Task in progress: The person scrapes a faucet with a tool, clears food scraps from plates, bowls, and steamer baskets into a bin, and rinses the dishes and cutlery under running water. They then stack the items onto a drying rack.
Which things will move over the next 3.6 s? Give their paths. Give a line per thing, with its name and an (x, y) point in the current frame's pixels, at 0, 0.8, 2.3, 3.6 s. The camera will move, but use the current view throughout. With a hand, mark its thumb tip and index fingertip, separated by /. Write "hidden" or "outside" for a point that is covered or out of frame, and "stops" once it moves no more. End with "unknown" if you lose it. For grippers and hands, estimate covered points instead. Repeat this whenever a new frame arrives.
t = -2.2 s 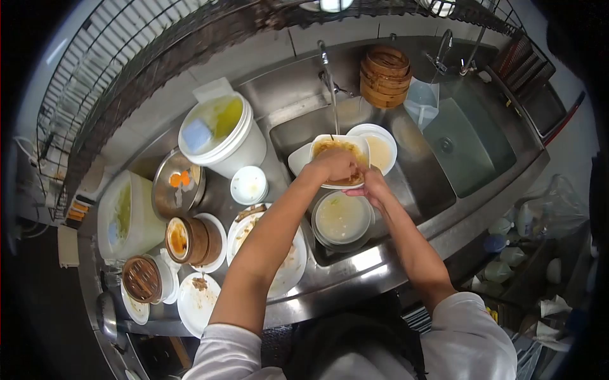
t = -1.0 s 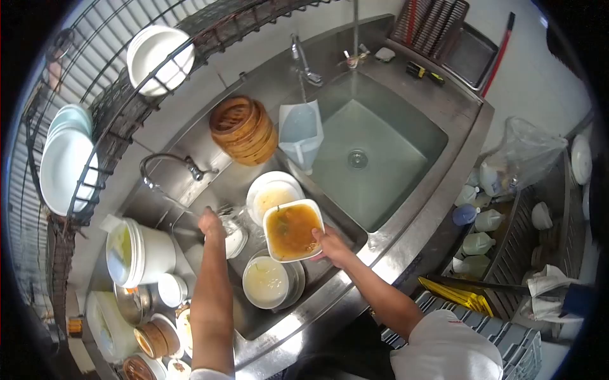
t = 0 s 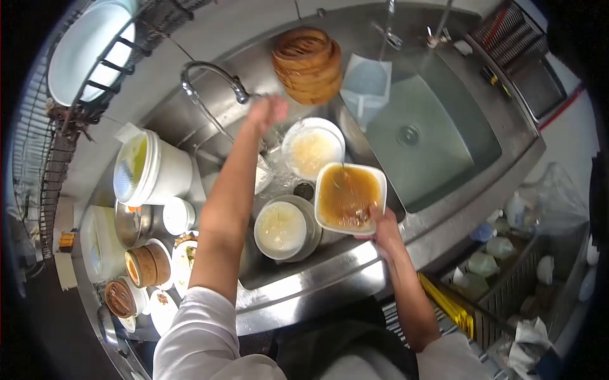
square white bowl: (350, 199) (336, 198) (275, 232) outside
left hand: (277, 103)/(281, 104) (269, 232)/(270, 223) (195, 315)/(190, 313) outside
right hand: (373, 205)/(366, 203) (356, 207)/(352, 202) (299, 234)/(292, 223) outside

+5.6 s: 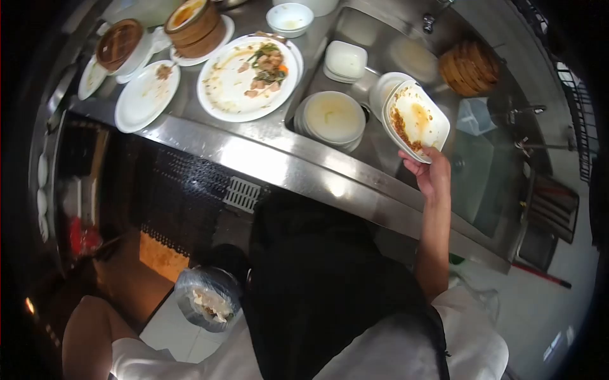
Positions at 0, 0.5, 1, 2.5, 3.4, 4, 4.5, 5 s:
large white plate with vegetable scraps: (247, 78) (247, 78) (247, 78) outside outside (405, 134) (406, 128) (403, 111)

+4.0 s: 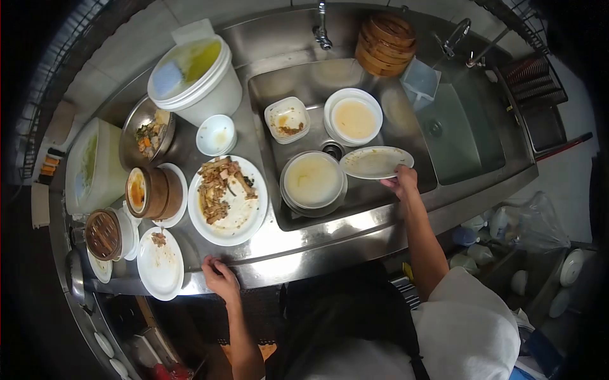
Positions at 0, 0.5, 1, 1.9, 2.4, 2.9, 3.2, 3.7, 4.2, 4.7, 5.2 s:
large white plate with vegetable scraps: (377, 162) (373, 153) (360, 133) hidden hidden hidden hidden hidden hidden hidden hidden
large white plate with bones: (227, 199) (227, 199) (227, 199) (228, 201) (229, 223) (126, 118) (124, 113) (263, 148) (369, 147) (367, 144) (349, 128)
large white plate with crumbs: (160, 263) (160, 263) (160, 263) (160, 263) (160, 263) (160, 263) (160, 269) (105, 247) (83, 167) (166, 215) (296, 165)
left hand: (216, 263)/(210, 257) (218, 261)/(211, 256) (218, 259)/(211, 254) (221, 236)/(220, 236) (211, 267)/(211, 256) (163, 303)/(170, 298) (165, 295)/(169, 290) (99, 279)/(100, 271) (70, 193)/(72, 194) (146, 256)/(144, 248) (263, 197)/(254, 192)
right hand: (396, 168)/(393, 164) (390, 159)/(387, 156) (373, 141)/(373, 140) (286, 180)/(282, 176) (249, 233)/(246, 214) (112, 127)/(117, 118) (110, 124)/(115, 113) (277, 162)/(278, 144) (391, 162)/(386, 155) (383, 149)/(380, 146) (360, 130)/(361, 136)

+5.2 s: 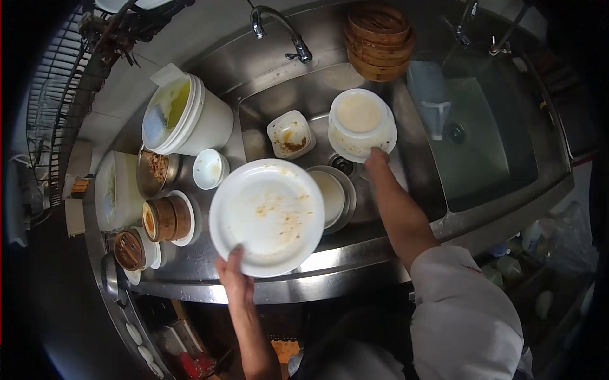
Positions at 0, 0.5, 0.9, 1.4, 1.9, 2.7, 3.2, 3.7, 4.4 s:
large white plate with crumbs: (267, 218) (311, 195) (337, 159) (349, 113) hidden hidden hidden hidden hidden
small white plate with cloudy water: (360, 112) (361, 117) (362, 112) (375, 135) (352, 130) stops
small sauce dish: (149, 221) (149, 221) (149, 221) (149, 221) (149, 218) (194, 237) (282, 76) (303, 45) (315, 118)
bamboo steamer basket: (158, 220) (158, 220) (158, 220) (158, 220) (158, 220) (158, 220) (141, 229) (206, 263) (211, 258)
carrot slices: hidden hidden hidden hidden hidden (131, 252) (144, 229) (218, 256) (160, 151)
left hand: (239, 248)/(235, 238) (288, 218)/(290, 217) (322, 172)/(323, 170) (331, 148)/(330, 144) (149, 237)/(146, 235) (167, 268)/(155, 261) (150, 255)/(143, 248) (216, 287)/(207, 281) (221, 284)/(215, 277)
right hand: (372, 146)/(376, 150) (368, 130)/(373, 133) (376, 118)/(374, 120) (385, 142)/(384, 142) (359, 138)/(358, 140) (183, 236)/(187, 234) (280, 78)/(292, 71) (304, 48)/(323, 50) (315, 123)/(313, 121)

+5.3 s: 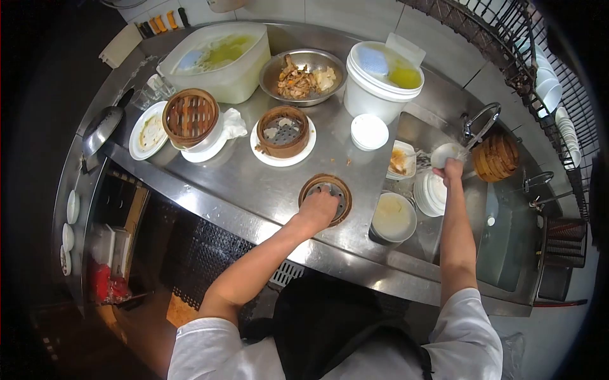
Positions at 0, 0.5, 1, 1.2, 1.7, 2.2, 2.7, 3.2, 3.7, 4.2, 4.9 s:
small sauce dish: (447, 157) (403, 65) hidden hidden hidden hidden hidden hidden hidden hidden hidden
bamboo steamer basket: (283, 131) (283, 131) (284, 117) (288, 120) (379, 127) (452, 120) (515, 147) (510, 147) stops
small white plate: (285, 150) (285, 150) (285, 150) (285, 150) (285, 150) (285, 133) (281, 135) (318, 159) (423, 186) (438, 181) (444, 188)
crumpled white napkin: (233, 123) (233, 123) (233, 123) (233, 123) (233, 123) (233, 123) (233, 123) (233, 123) (233, 123) (222, 121) (317, 151)
left hand: (331, 209)/(331, 203) (296, 118)/(290, 108) (278, 132)/(280, 123) (278, 138)/(284, 126) (290, 148)/(287, 137) (278, 155)/(276, 162) (269, 145)/(272, 149) (292, 170)/(288, 160) (356, 154)/(349, 146) (235, 128)/(233, 126) (356, 165)/(356, 154)
right hand: (445, 157)/(444, 155) (413, 70)/(419, 67) (383, 70)/(386, 68) (336, 101)/(338, 103) (397, 132)/(401, 126) (455, 132)/(471, 132) (529, 159)/(531, 167) (533, 158)/(537, 170) (447, 192)/(440, 186) (450, 195)/(449, 191) (442, 201)/(440, 200)

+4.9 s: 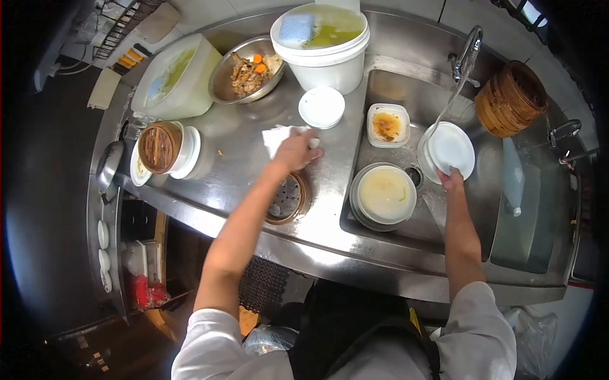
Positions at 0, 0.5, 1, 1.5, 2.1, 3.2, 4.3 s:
bamboo steamer basket: (288, 198) (288, 198) (323, 204) (348, 153) (363, 31) (514, 251) (542, 83)
woven bamboo steamer lid: (160, 147) (160, 147) (159, 147) (154, 147) (199, 159) (543, 92) (536, 99)
crumpled white napkin: (282, 140) (242, 76) (236, 74) stops
left hand: (313, 150)/(312, 136) (234, 73)/(228, 63) (160, 138)/(153, 138) (157, 140)/(152, 139) (204, 191)/(198, 175) (542, 111)/(549, 106) (515, 109)/(489, 74)
right hand: (450, 167)/(449, 165) (398, 172)/(395, 170) (334, 192)/(343, 189) (369, 160)/(372, 147) (353, 53)/(392, 39) (525, 269)/(523, 258) (559, 84)/(556, 84)

